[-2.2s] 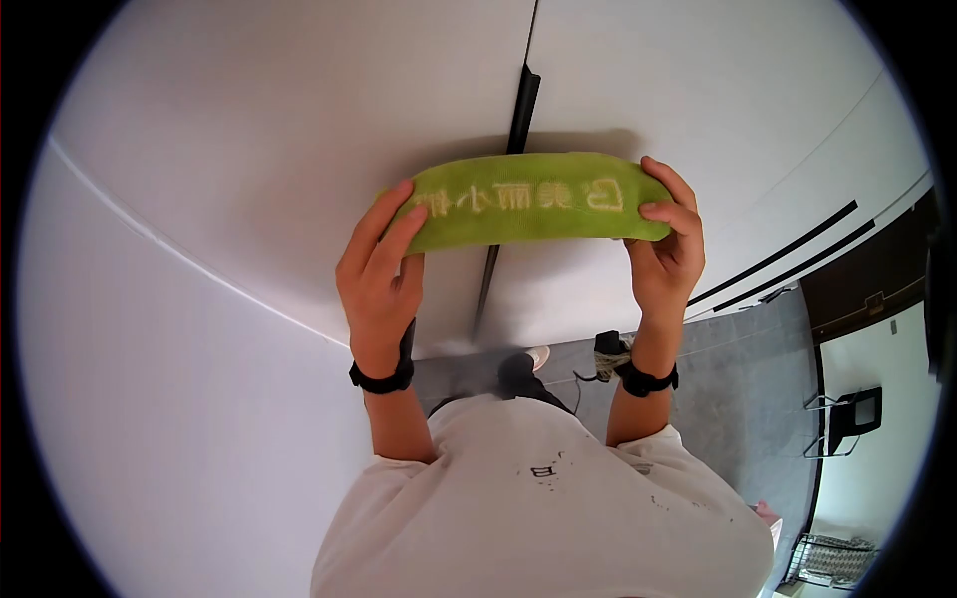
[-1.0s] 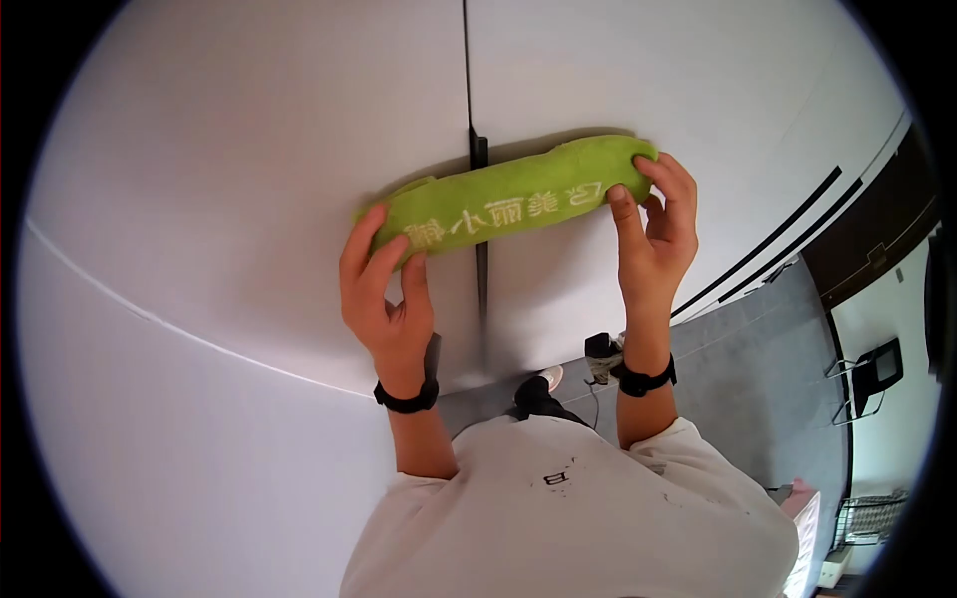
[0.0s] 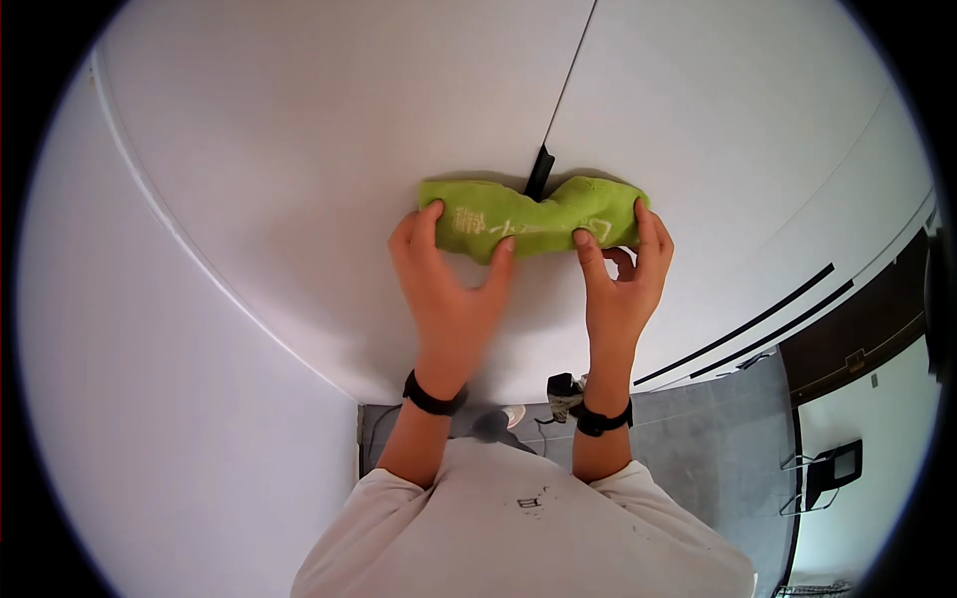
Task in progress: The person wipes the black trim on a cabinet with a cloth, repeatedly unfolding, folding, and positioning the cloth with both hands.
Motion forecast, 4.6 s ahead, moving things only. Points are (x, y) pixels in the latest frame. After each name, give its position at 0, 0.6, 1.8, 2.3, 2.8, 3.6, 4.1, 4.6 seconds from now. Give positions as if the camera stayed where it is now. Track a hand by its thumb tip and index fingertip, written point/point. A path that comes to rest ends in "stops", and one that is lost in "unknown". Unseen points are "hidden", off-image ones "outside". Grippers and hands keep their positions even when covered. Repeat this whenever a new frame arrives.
green cloth with printed lettering: (531, 220) (529, 223) (517, 246) (513, 250) (480, 236) (474, 268) (441, 313) (432, 404)
left hand: (502, 245)/(438, 202) (492, 255)/(439, 209) (496, 269)/(465, 240) (497, 283)/(477, 254) (438, 264)/(403, 227) (412, 277)/(393, 267) (391, 359)/(380, 343) (366, 406)/(365, 391)
right hand: (586, 234)/(635, 202) (589, 237)/(640, 205) (546, 264)/(574, 220) (543, 270)/(548, 222) (525, 266)/(541, 211) (550, 236)/(567, 200) (511, 274)/(522, 250) (492, 383)/(485, 359)

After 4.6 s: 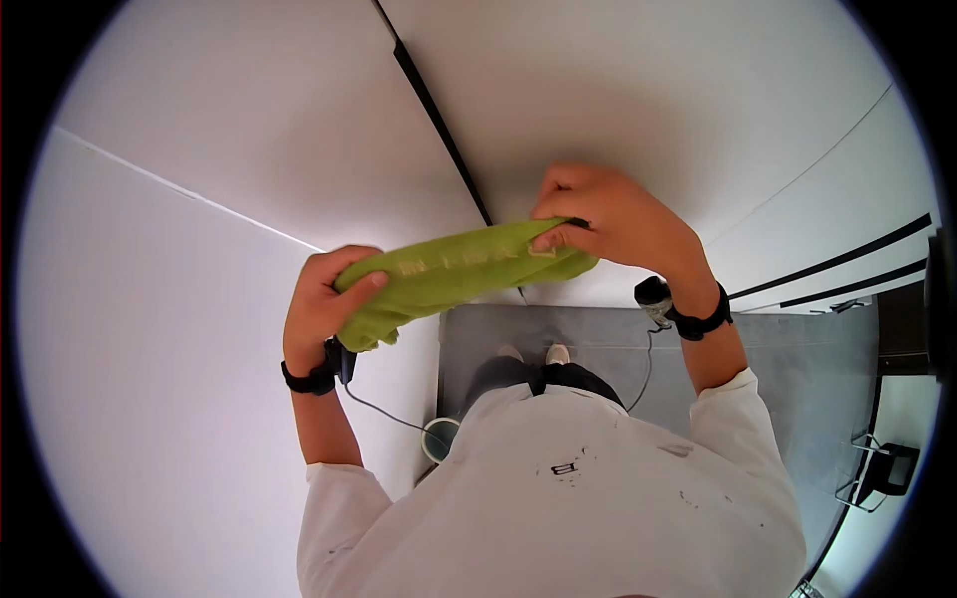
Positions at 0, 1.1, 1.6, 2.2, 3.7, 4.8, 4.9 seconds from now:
green cloth with printed lettering: (464, 269) (426, 271) (382, 148) (403, 84) (395, 73) (388, 54) (399, 72)
left hand: (377, 273)/(380, 255) (354, 294)/(369, 267) (266, 206)/(309, 152) (260, 149)/(297, 136) (251, 165)/(272, 155) (274, 145)/(288, 141) (292, 145)/(303, 143)
right hand: (548, 244)/(539, 210) (553, 187)/(528, 171) (582, 57)/(569, 40) (566, 9)/(593, 8) (555, 11)/outside outside outside

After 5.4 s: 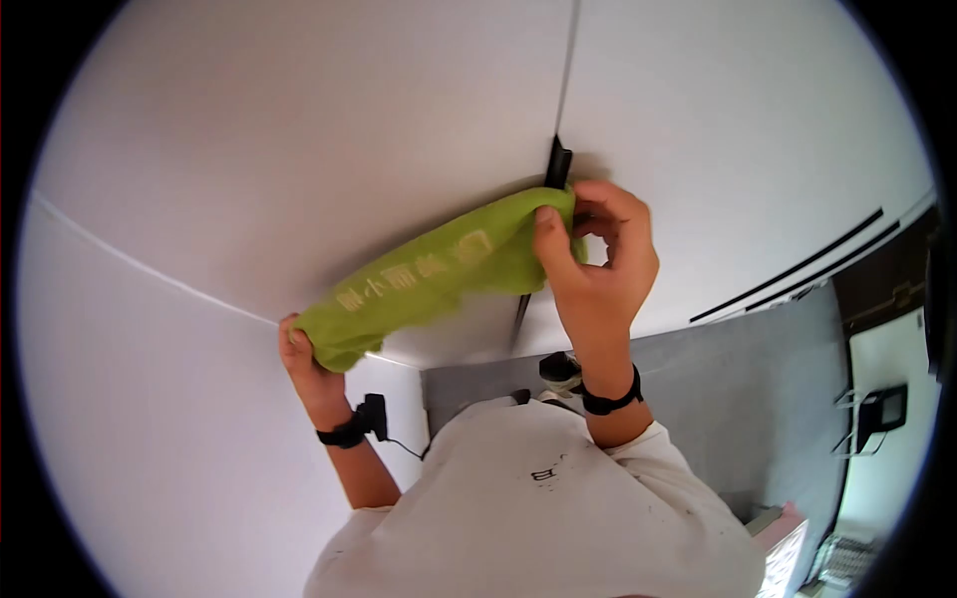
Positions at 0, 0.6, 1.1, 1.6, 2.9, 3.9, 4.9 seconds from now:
green cloth with printed lettering: (437, 274) (452, 301) (463, 254) (470, 212) (462, 206) (425, 129) (727, 87)
left hand: (296, 328)/(305, 313) (362, 321)/(360, 307) (400, 340)/(403, 320) (376, 323)/(374, 314) (337, 313)/(337, 302) (276, 263)/(259, 237) (696, 96)/outside
right hand: (547, 211)/(579, 186) (562, 246)/(594, 220) (513, 165)/(546, 145) (535, 134)/(571, 107) (600, 120)/(624, 88) (657, 40)/(671, 8) (772, 155)/(795, 148)

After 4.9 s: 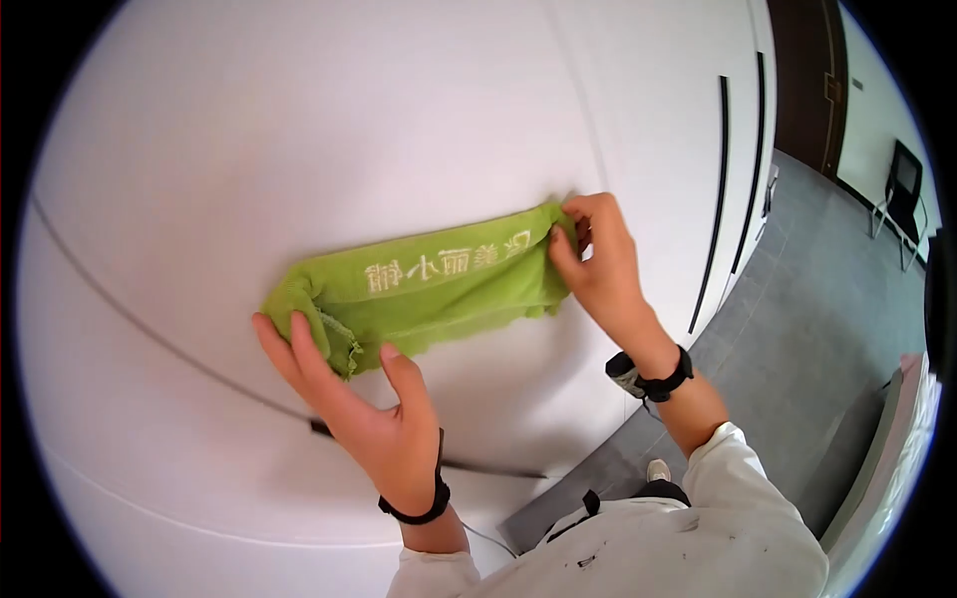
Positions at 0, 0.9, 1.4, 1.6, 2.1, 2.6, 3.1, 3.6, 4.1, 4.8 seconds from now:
green cloth with printed lettering: (426, 287) (542, 237) (413, 322) (441, 356) (425, 412) (298, 480) (272, 486) (278, 465) (273, 455) (267, 463)
left hand: (381, 357)/(295, 315) (532, 266)/(514, 215) (371, 382)/(336, 380) (394, 404)/(366, 405) (420, 449)/(408, 436) (306, 506)/(289, 498) (264, 521)/(267, 510) (272, 504)/(276, 494) (255, 502)/(264, 498) (257, 509)/(264, 501)
right hand: (559, 233)/(568, 208) (586, 223)/(590, 206) (487, 258)/(485, 244) (495, 302)/(490, 292) (438, 362)/(426, 356) (280, 427)/(266, 421) (270, 438)/(259, 417) (271, 422)/(271, 402) (276, 408)/(277, 389) (268, 405)/(272, 390)

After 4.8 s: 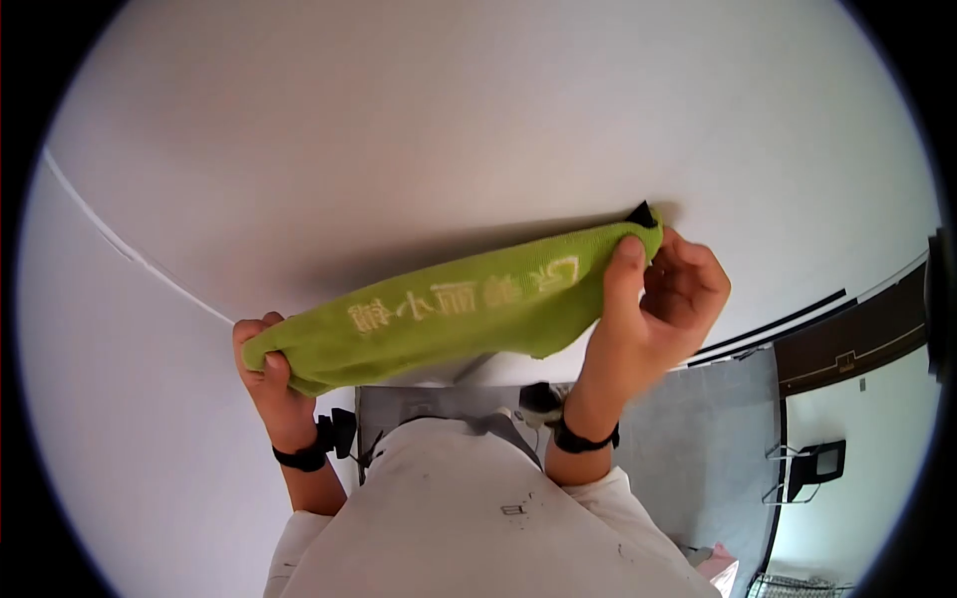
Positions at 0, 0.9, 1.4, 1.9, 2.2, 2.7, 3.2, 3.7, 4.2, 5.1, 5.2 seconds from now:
green cloth with printed lettering: (452, 311) (475, 301) (467, 310) (464, 316) (483, 311) (486, 317) (480, 319) (491, 336) (489, 335) (534, 329) (527, 328)
left hand: (267, 358)/(271, 333) (280, 341)/(275, 321) (254, 329)/(256, 309) (277, 340)/(269, 314) (298, 330)/(292, 312) (291, 346)/(279, 319) (305, 355)/(299, 336) (306, 379)/(303, 354) (317, 392)/(314, 368) (304, 395)/(298, 357) (303, 394)/(300, 356)
right hand: (624, 239)/(680, 242) (635, 248)/(689, 211) (659, 243)/(720, 207) (676, 245)/(715, 218) (653, 256)/(718, 230) (648, 255)/(677, 230) (636, 253)/(678, 214) (633, 261)/(686, 215) (633, 252)/(678, 218) (694, 228)/(720, 208) (687, 229)/(712, 212)

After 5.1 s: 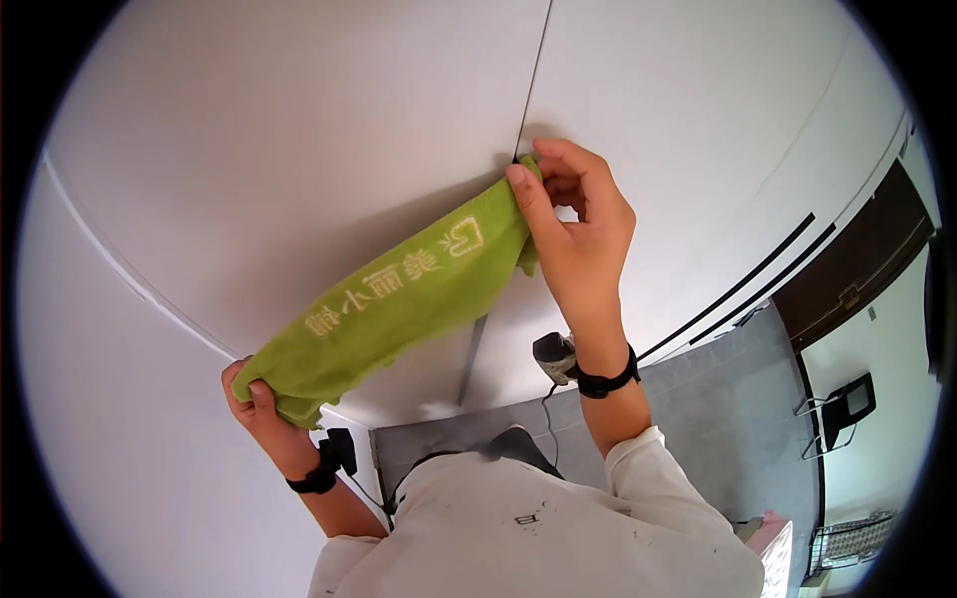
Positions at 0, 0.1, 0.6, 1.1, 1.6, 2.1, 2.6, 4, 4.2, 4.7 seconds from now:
green cloth with printed lettering: (395, 299) (392, 300) (382, 310) (353, 327) (360, 321) (376, 307) (407, 294) (431, 305) (429, 289) (504, 331)
left hand: (251, 384)/(253, 363) (251, 384)/(255, 363) (257, 380)/(261, 364) (248, 363)/(244, 353) (260, 348)/(250, 335) (281, 355)/(276, 334) (298, 338)/(293, 324) (349, 352)/(329, 343) (343, 341)/(321, 297) (426, 328)/(424, 303)
right hand: (516, 175)/(542, 149) (510, 178)/(534, 155) (496, 197)/(525, 171) (476, 261)/(519, 211) (482, 263)/(527, 232) (492, 238)/(530, 211) (494, 237)/(533, 206) (488, 257)/(524, 222) (498, 243)/(531, 209) (592, 310)/(595, 292)

